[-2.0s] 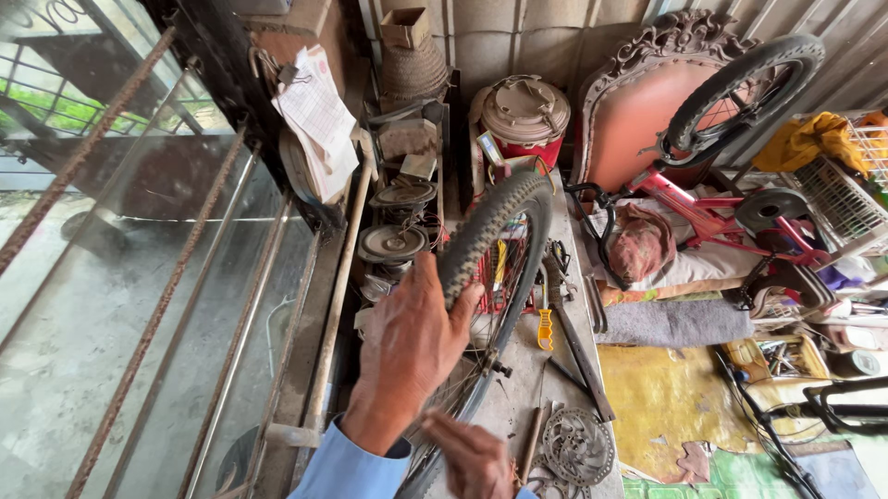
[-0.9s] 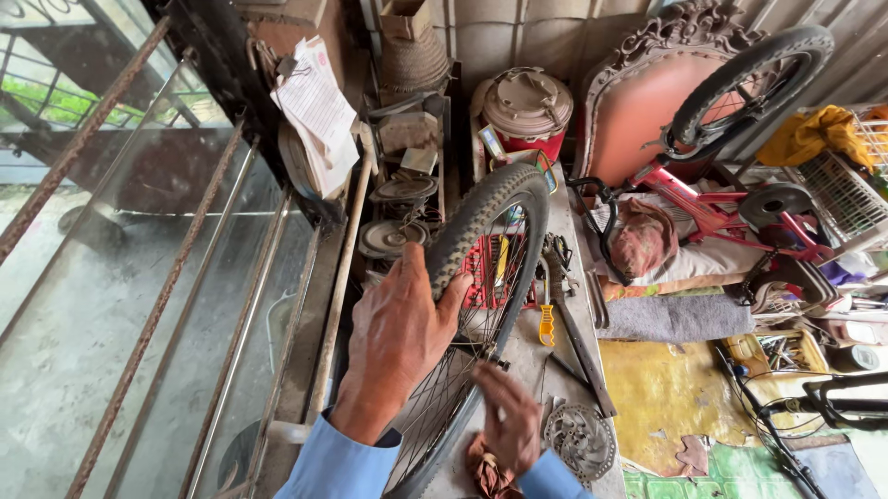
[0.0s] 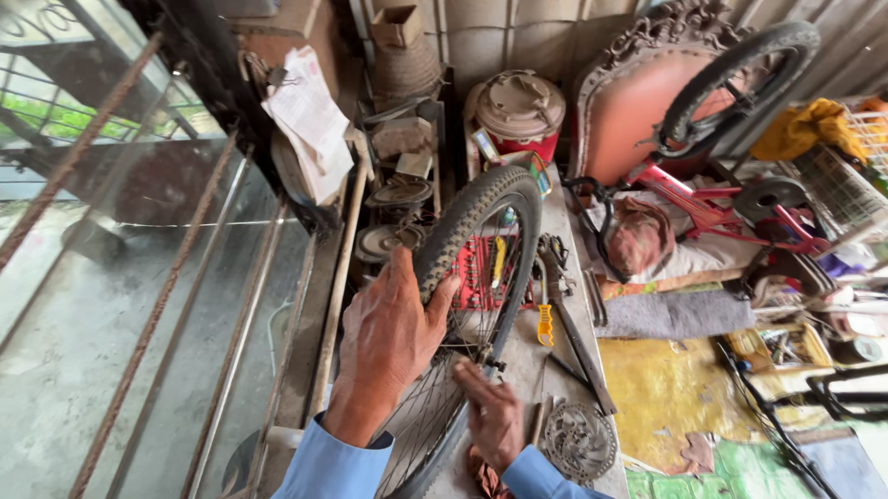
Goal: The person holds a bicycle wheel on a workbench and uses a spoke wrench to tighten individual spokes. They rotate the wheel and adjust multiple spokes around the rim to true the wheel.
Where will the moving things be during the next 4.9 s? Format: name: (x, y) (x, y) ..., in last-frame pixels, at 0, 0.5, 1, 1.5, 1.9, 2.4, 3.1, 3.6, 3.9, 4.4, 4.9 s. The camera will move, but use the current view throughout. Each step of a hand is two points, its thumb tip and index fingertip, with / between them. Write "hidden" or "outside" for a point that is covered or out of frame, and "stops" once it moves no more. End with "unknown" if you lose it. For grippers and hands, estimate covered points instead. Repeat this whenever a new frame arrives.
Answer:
left hand: (456, 276)/(409, 261) (460, 277)/(413, 263) (450, 275)/(405, 268) (456, 278)/(411, 267) (465, 277)/(416, 255) (459, 277)/(412, 265) (449, 273)/(405, 258) (440, 273)/(399, 258) (438, 275)/(396, 262) (445, 271)/(396, 248) (470, 285)/(424, 263)
right hand: (470, 395)/(456, 371) (466, 407)/(452, 380) (459, 416)/(440, 397) (469, 424)/(450, 408) (478, 355)/(471, 332) (477, 366)/(469, 340) (459, 367)/(447, 338) (446, 367)/(434, 342) (455, 361)/(443, 335) (469, 371)/(455, 345) (480, 361)/(475, 337)

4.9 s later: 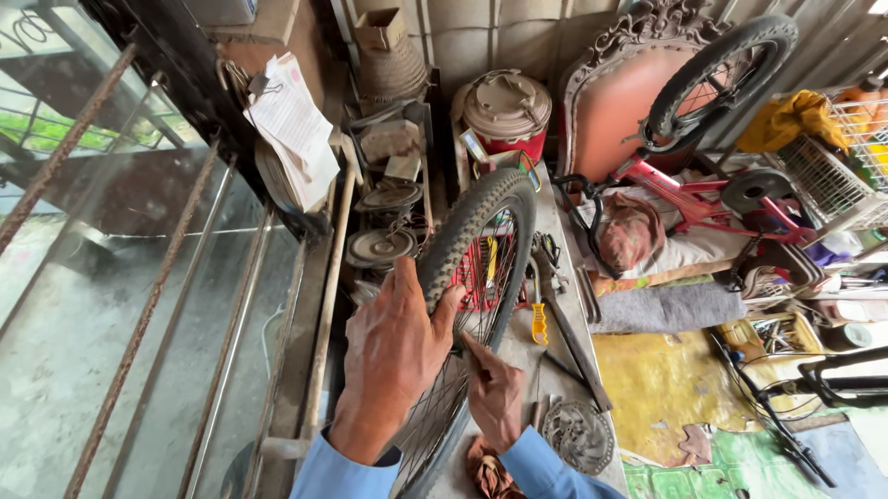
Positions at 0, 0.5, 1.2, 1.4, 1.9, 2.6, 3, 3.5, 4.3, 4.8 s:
right hand: (475, 363)/(469, 338) (474, 359)/(468, 339) (477, 359)/(468, 338) (480, 363)/(474, 342) (482, 362)/(474, 340) (477, 357)/(473, 335) (483, 369)/(474, 342) (479, 371)/(467, 340) (506, 334)/(498, 317) (486, 374)/(474, 350)

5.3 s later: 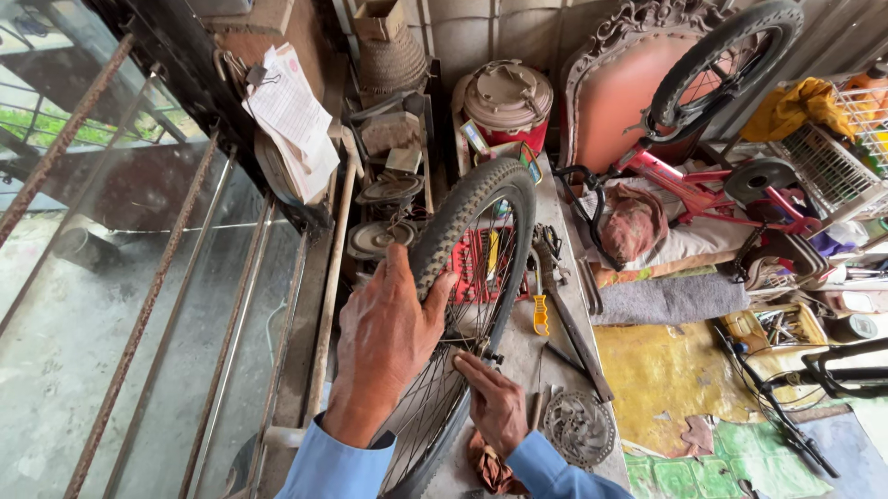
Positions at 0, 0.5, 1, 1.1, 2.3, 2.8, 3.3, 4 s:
left hand: (452, 276)/(407, 264) (450, 275)/(403, 263) (449, 274)/(404, 262) (449, 274)/(404, 261) (470, 284)/(425, 267) (460, 279)/(410, 251) (460, 278)/(417, 265) (439, 271)/(389, 250)
right hand: (474, 387)/(455, 361) (471, 394)/(449, 371) (463, 413)/(433, 381) (470, 399)/(443, 369) (436, 446)/(407, 425) (435, 424)/(417, 408) (450, 428)/(425, 406) (483, 380)/(460, 359)

